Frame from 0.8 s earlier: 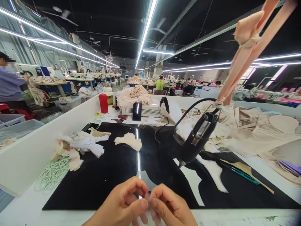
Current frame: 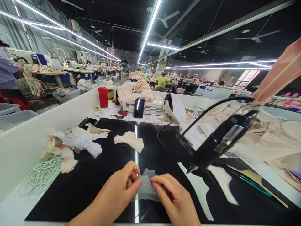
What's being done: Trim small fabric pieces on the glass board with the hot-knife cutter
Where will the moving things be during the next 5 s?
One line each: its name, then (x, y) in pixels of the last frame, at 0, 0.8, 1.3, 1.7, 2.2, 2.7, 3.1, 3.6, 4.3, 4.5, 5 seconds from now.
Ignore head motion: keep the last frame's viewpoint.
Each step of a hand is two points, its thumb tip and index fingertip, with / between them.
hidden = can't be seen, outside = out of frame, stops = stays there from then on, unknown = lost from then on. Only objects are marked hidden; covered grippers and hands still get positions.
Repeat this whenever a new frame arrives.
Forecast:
black hot-knife cutter: (221, 139) (221, 139) (221, 139) (221, 139) (221, 139) (221, 139) (221, 139) (221, 139) (189, 150) (185, 149) (183, 147)
translucent grey fabric piece: (148, 185) (143, 188) (143, 188) (143, 188) (142, 187) (146, 187) (146, 187) (154, 198) stops
left hand: (140, 181)/(139, 180) (134, 187)/(134, 193) (134, 190)/(134, 195) (134, 189)/(134, 194) (133, 183)/(134, 189) (148, 194)/(149, 190) (150, 199)/(149, 191) (157, 218)/(151, 204) (154, 211)/(148, 203) (154, 214)/(148, 204) (154, 211)/(148, 203)
right hand: (155, 184)/(149, 183) (151, 187)/(146, 186) (150, 187)/(146, 186) (151, 187)/(146, 187) (150, 186)/(146, 187) (151, 187)/(146, 187) (152, 187)/(146, 185) (220, 158)/(254, 140) (172, 154)/(178, 144) (169, 152)/(177, 143) (168, 149)/(176, 143)

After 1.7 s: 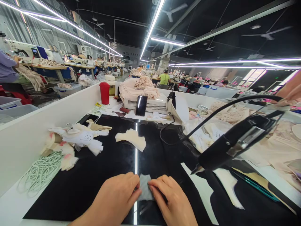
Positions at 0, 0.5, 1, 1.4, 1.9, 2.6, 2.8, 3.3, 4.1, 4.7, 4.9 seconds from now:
black hot-knife cutter: (237, 143) (237, 143) (237, 143) (237, 143) (237, 143) (201, 153) (196, 152) (192, 149) (189, 149) (199, 151) (216, 165)
translucent grey fabric piece: (145, 188) (144, 188) (149, 187) (148, 188) (157, 200) (159, 200) (159, 200) (158, 200) (157, 200) (160, 201) (160, 200)
left hand: (135, 188)/(135, 194) (135, 183)/(135, 189) (150, 195)/(151, 190) (153, 201)/(152, 191) (160, 220)/(153, 206) (157, 214)/(150, 203) (157, 217)/(150, 205) (157, 214)/(150, 203) (158, 214)/(150, 204) (160, 218)/(154, 203) (159, 217)/(156, 202)
right hand: (153, 187)/(147, 186) (152, 186)/(148, 187) (153, 186)/(148, 187) (154, 187)/(148, 185) (232, 162)/(271, 144) (180, 156)/(186, 145) (176, 153)/(184, 144) (175, 150)/(183, 144) (170, 150)/(178, 143) (178, 152)/(185, 145) (194, 164)/(199, 155)

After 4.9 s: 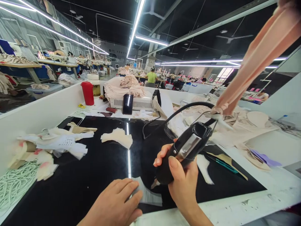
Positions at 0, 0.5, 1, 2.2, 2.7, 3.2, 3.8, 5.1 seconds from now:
black hot-knife cutter: (184, 151) (212, 172) (213, 173) (213, 170) (215, 172) (215, 174) (171, 167) (137, 159)
translucent grey fabric piece: (143, 191) (146, 194) (154, 201) (138, 187) (137, 187) (137, 186) (132, 192) (118, 197)
left hand: (143, 207)/(142, 194) (145, 205)/(143, 193) (154, 204)/(155, 196) (152, 197)/(152, 207) (151, 198)/(152, 207) (153, 201)/(154, 205) (107, 204)/(114, 197) (102, 207)/(110, 204)
right hand: (169, 154)/(174, 145) (190, 175)/(193, 164) (189, 175)/(193, 164) (192, 168)/(196, 157) (192, 171)/(197, 159) (193, 173)/(196, 161) (153, 172)/(158, 153) (123, 163)/(132, 148)

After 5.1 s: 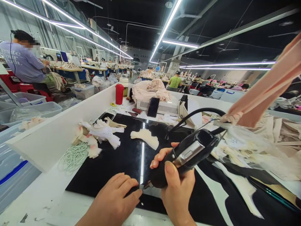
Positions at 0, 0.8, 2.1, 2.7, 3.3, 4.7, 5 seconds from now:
black hot-knife cutter: (184, 157) (179, 153) (220, 172) (209, 154) (199, 152) (199, 159) (200, 166)
translucent grey fabric piece: (150, 190) (147, 188) (161, 191) (160, 189) (157, 188) (154, 190) (151, 191)
left hand: (136, 193)/(142, 193) (137, 193)/(142, 193) (140, 200)/(145, 200) (148, 200)/(161, 180) (149, 215)/(159, 179) stops
right hand: (166, 158)/(173, 147) (162, 153)/(168, 145) (194, 166)/(200, 160) (189, 150)/(195, 144) (178, 148)/(187, 143) (177, 157)/(185, 149) (177, 165)/(182, 153)

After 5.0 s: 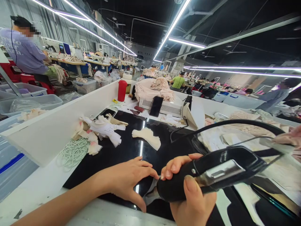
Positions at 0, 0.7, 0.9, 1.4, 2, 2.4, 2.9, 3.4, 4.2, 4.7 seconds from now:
black hot-knife cutter: (213, 174) (210, 167) (220, 165) (230, 164) (218, 162) (218, 163) (222, 168) (229, 179) (229, 182) (233, 160)
translucent grey fabric piece: (152, 193) (155, 187) (160, 194) (154, 180) (156, 180) (157, 180) (158, 180) (158, 180) (159, 179) (160, 179)
left hand: (149, 217)/(161, 180) (142, 193)/(146, 193) (142, 184)/(142, 190) (138, 160)/(145, 163) (147, 181)/(156, 176) (152, 214)/(161, 185) (151, 215)/(161, 185) (152, 216)/(163, 184) (154, 213)/(161, 185) (157, 200)/(160, 194)
right hand: (186, 171)/(191, 158) (189, 166)/(199, 155) (197, 166)/(208, 150) (201, 155)/(213, 151) (193, 156)/(205, 150) (192, 158)/(205, 152) (195, 162)/(205, 154) (202, 170)/(206, 159) (204, 173)/(210, 163) (207, 152)/(217, 150)

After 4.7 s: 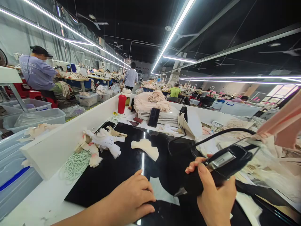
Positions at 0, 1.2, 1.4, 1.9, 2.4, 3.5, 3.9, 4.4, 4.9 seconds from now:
black hot-knife cutter: (219, 167) (208, 173) (208, 173) (211, 178) (211, 173) (209, 185) (227, 177) (219, 176) (226, 175)
translucent grey fabric piece: (159, 191) (160, 196) (159, 196) (159, 198) (161, 196) (159, 200) (166, 200) stops
left hand: (156, 214)/(158, 207) (150, 203)/(161, 202) (148, 204)/(159, 199) (149, 210)/(158, 200) (149, 217)/(162, 205) outside/(163, 214) outside/(170, 209) outside/(172, 209) outside/(170, 210)
right hand: (197, 160)/(207, 158) (186, 167)/(195, 162) (186, 168)/(195, 162) (188, 172)/(197, 165) (189, 168)/(199, 163) (188, 179)/(196, 170) (203, 168)/(213, 164) (198, 167)/(207, 164) (204, 165)/(216, 163)

